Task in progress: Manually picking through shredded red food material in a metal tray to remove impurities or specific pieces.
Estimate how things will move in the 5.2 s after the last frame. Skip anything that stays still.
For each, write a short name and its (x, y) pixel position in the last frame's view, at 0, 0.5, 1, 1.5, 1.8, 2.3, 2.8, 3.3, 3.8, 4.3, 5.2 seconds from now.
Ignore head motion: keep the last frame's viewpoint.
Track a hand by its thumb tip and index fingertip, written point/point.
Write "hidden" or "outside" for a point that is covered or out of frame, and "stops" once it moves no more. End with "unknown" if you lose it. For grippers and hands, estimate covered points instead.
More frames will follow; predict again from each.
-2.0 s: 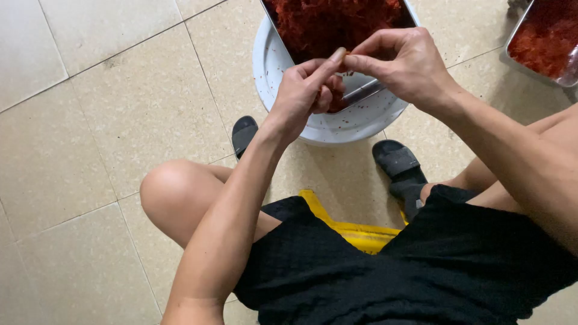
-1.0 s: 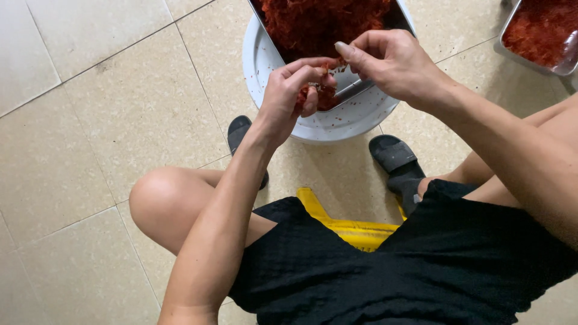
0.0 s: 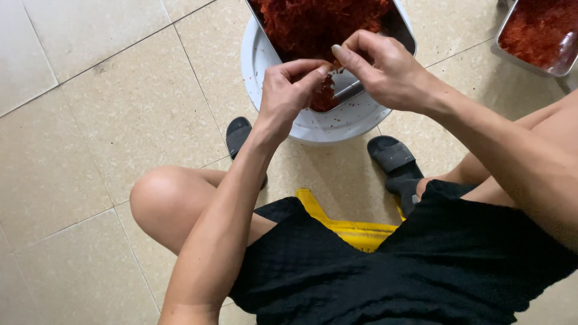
clump of shredded red food: hidden hidden (325, 71) (328, 61) (335, 64) (330, 65) (335, 63) (332, 66) (335, 68) (329, 86) hidden
left hand: (326, 67)/(332, 64) (328, 80)/(329, 81) (320, 57)/(335, 39) (319, 58)/(333, 57) (327, 62)/(335, 65) (327, 66)/(336, 61) (330, 66)/(337, 56) (326, 69)/(329, 59) (328, 69)/(332, 64) (317, 84)/(319, 78) (307, 65)/(321, 56)
right hand: (338, 54)/(340, 63) (346, 69)/(350, 64) (334, 67)/(324, 67) (339, 62)/(335, 60) (340, 63)/(341, 60) (337, 64)/(340, 56) (339, 56)/(337, 62) (340, 63)/(345, 61) (342, 61)/(346, 60) (342, 86)/(337, 79) (346, 74)/(329, 65)

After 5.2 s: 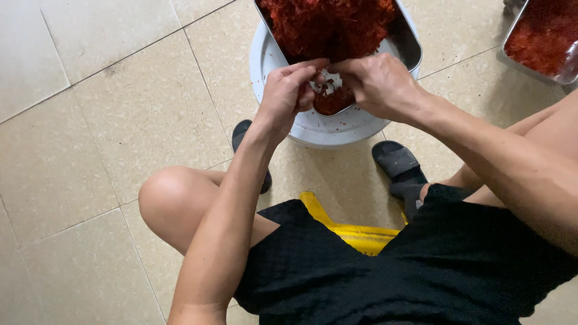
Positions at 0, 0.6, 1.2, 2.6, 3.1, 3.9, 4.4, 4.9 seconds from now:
clump of shredded red food: (322, 72) (328, 71) (334, 66) (331, 68) (332, 68) (338, 70) (334, 72) (331, 71)
left hand: (310, 69)/(325, 60) (322, 56)/(328, 69) (331, 70)/(334, 58) (325, 70)/(332, 68) (324, 74)/(330, 69) (329, 75)/(333, 69) (328, 76)/(334, 78) (323, 74)/(329, 71)
right hand: (349, 78)/(333, 69) (336, 69)/(334, 70) (341, 61)/(340, 61) (342, 71)/(340, 61) (345, 72)/(352, 64) (352, 55)/(350, 52) (343, 74)/(338, 66) (347, 68)/(343, 59)

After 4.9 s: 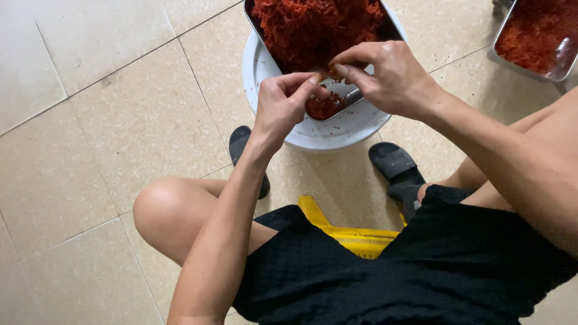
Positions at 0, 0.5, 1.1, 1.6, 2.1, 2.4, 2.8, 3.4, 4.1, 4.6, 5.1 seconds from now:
clump of shredded red food: hidden hidden hidden hidden hidden hidden hidden hidden (315, 89) (331, 73) (333, 69)
left hand: (316, 78)/(323, 75) (320, 77)/(326, 74) (318, 77)/(321, 73) (319, 75)/(322, 71) (321, 77)/(324, 72) (311, 71)/(316, 66) (321, 93)/(317, 92) (311, 79)/(325, 86) (313, 58)/(333, 78) (322, 61)/(334, 69) (322, 74)/(330, 66)
right hand: (340, 71)/(336, 62) (336, 75)/(332, 65) (356, 45)/(352, 39) (335, 77)/(331, 69) (334, 81)/(332, 74) (342, 68)/(338, 62) (347, 80)/(343, 73) (345, 73)/(339, 64) (326, 81)/(327, 72) (346, 65)/(346, 59) (355, 52)/(357, 46)

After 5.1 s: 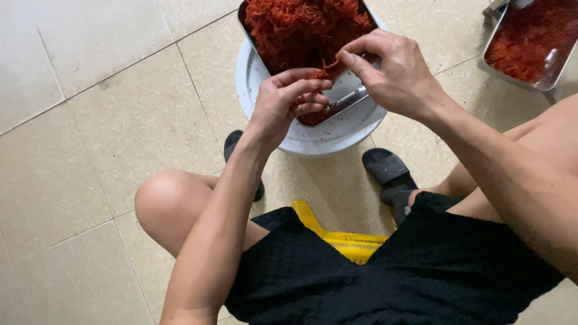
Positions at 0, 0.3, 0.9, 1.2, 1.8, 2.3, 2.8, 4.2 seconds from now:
clump of shredded red food: (323, 74) (298, 83) (324, 70) (325, 71) (325, 71) (326, 69) (326, 67) (322, 76)
left hand: (313, 79)/(321, 71) (296, 79)/(306, 71) (316, 73)/(325, 66) (316, 72)/(323, 64) (317, 70)/(322, 64) (322, 67)/(327, 58) (325, 66)/(329, 56) (315, 73)/(324, 77)
right hand: (344, 58)/(346, 52) (358, 42)/(358, 40) (335, 63)/(335, 57) (334, 65)/(332, 64) (331, 60)/(334, 55) (328, 61)/(332, 62) (329, 55)/(329, 60) (320, 67)/(322, 69)

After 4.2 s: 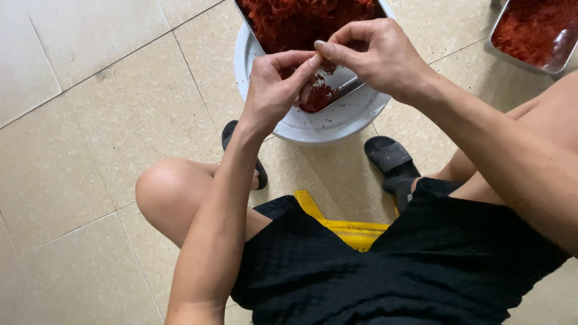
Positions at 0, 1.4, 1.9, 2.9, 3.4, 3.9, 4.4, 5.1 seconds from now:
left hand: (317, 58)/(327, 62) (316, 57)/(322, 55) (310, 57)/(316, 52) (312, 57)/(322, 55) (314, 56)/(322, 50) (318, 64)/(329, 62) (315, 59)/(324, 57) (316, 59)/(322, 56)
right hand: (322, 51)/(325, 54) (329, 53)/(325, 44) (325, 51)/(321, 61) (330, 42)/(329, 46) (328, 46)/(329, 54) (335, 33)/(332, 45) (329, 45)/(325, 48) (331, 51)/(325, 51)

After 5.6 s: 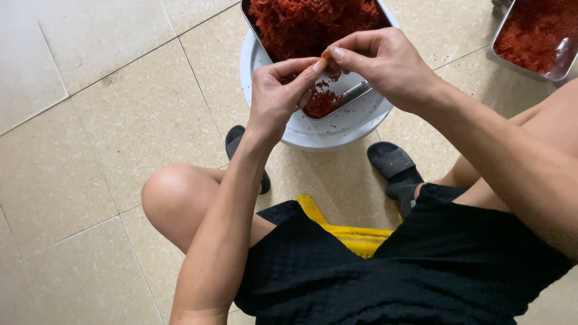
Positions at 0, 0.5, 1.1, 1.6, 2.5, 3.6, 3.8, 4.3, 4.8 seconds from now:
left hand: (320, 65)/(324, 61) (316, 63)/(318, 58) (318, 65)/(323, 61) (315, 73)/(318, 75) (314, 62)/(327, 52) (322, 69)/(327, 58) (321, 65)/(326, 57) (318, 65)/(324, 58) (326, 69)/(330, 65)
right hand: (334, 55)/(326, 57) (330, 54)/(334, 52) (328, 60)/(331, 55) (338, 68)/(339, 63) (332, 59)/(337, 60) (335, 57)/(335, 67) (336, 55)/(335, 70) (333, 59)/(333, 73) (327, 61)/(331, 58)

